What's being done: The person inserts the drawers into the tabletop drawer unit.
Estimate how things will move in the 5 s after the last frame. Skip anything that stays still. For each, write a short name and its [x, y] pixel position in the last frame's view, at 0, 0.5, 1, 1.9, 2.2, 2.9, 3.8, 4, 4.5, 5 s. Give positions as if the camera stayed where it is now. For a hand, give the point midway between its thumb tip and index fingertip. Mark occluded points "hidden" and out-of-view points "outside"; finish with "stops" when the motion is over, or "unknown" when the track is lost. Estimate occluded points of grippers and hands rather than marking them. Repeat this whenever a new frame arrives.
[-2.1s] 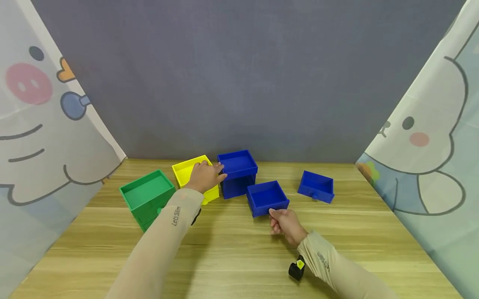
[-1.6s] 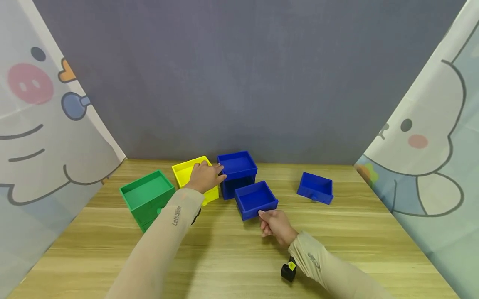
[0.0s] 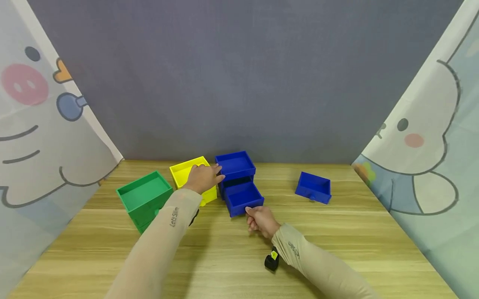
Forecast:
right hand: [243, 217] [242, 217] [241, 217] [241, 215] [241, 215] [243, 215] [239, 208] [238, 207] [238, 204] [237, 201]

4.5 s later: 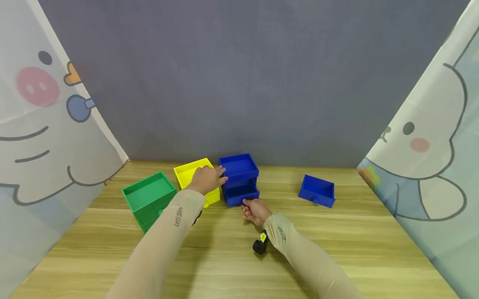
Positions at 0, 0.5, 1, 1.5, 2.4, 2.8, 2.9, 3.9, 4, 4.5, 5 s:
right hand: [241, 206] [239, 203] [239, 202] [239, 200] [243, 199] [264, 196] [269, 196] [315, 204] stops

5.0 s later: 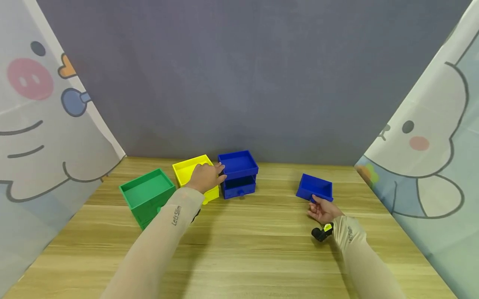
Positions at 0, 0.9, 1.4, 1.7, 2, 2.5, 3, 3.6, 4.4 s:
small blue plastic drawer: [315, 189] [304, 191] [278, 189] [264, 192] [255, 192] [250, 191] [247, 193] [245, 189] [243, 185]
right hand: [314, 201] [306, 202] [282, 203] [269, 208] [260, 209] [252, 208] [250, 208] [244, 205] [242, 197]

